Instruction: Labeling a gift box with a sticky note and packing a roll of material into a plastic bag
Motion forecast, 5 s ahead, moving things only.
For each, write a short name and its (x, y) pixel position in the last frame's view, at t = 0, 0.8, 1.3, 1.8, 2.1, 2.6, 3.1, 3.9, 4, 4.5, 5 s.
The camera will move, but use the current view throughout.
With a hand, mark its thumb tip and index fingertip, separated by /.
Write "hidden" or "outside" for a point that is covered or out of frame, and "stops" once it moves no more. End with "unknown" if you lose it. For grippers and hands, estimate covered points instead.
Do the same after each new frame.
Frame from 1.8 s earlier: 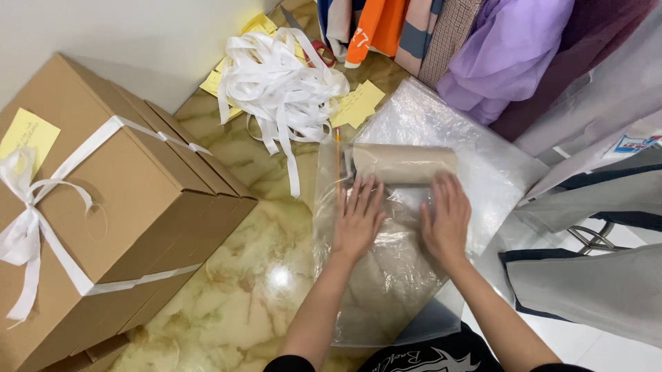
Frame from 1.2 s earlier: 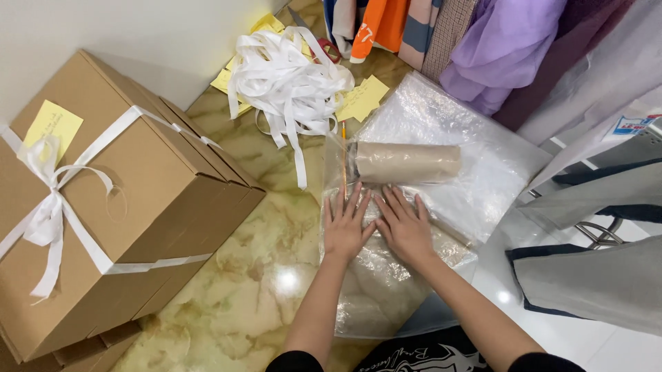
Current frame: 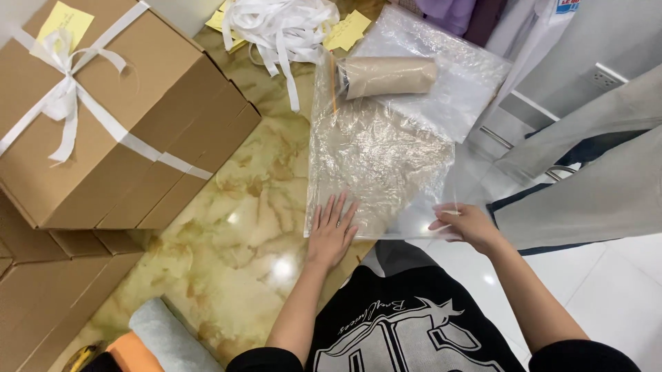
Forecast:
clear plastic zip bag: (383, 150) (382, 153) (373, 138) (368, 111) (373, 104) (372, 104) (365, 118) (370, 142) (369, 143) (373, 131) (390, 41)
rolled beige cloth: (388, 76) (388, 76) (388, 76) (388, 76) (388, 76) (388, 76) (388, 76) (389, 70) (390, 70) (390, 66) (365, 57)
left hand: (358, 228)/(357, 204) (314, 223)/(311, 217) (318, 178)/(319, 178) (325, 131)/(328, 136) (332, 127)/(332, 136) (327, 122)/(327, 133) (247, 116)/(255, 125) (301, 137)/(291, 129) (303, 130)/(293, 126) (312, 115)/(314, 119) outside/(307, 7)
right hand: (436, 214)/(436, 210) (328, 251)/(319, 228) (326, 182)/(328, 177) (337, 136)/(335, 135) (343, 136)/(341, 135) (337, 140)/(338, 141) (434, 168)/(435, 169) (435, 148)/(444, 144) (433, 145)/(441, 146) (440, 122)/(436, 134) (489, 26)/(480, 37)

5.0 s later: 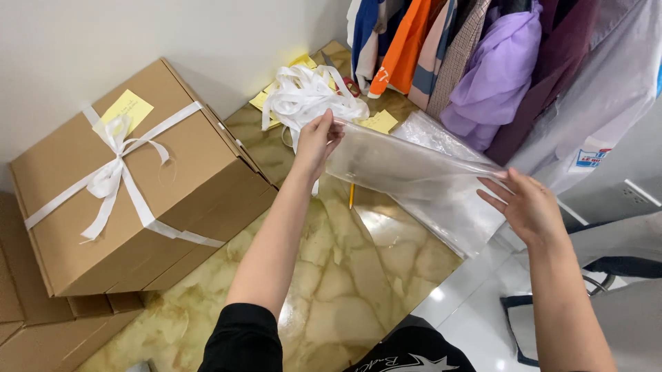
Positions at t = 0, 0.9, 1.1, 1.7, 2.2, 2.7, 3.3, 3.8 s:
clear plastic zip bag: (412, 165) (287, 270) (302, 284) (305, 299) (314, 290) (315, 295) (309, 311) (306, 318)
rolled beige cloth: (388, 163) (276, 259) (283, 264) (290, 279) (298, 266) (300, 267) (306, 299) (304, 308)
left hand: (329, 109)/(339, 125) (198, 297)/(203, 300) (237, 350)/(245, 346) (243, 358)/(238, 350) (244, 293)/(242, 291) (245, 292)/(245, 294) (243, 327)/(245, 325) (238, 352)/(246, 354)
right hand: (509, 169)/(499, 176) (364, 244)/(363, 249) (376, 288)/(376, 291) (376, 280)/(383, 271) (348, 240)/(355, 236) (351, 243)/(355, 243) (364, 273)/(366, 274) (371, 287)/(373, 286)

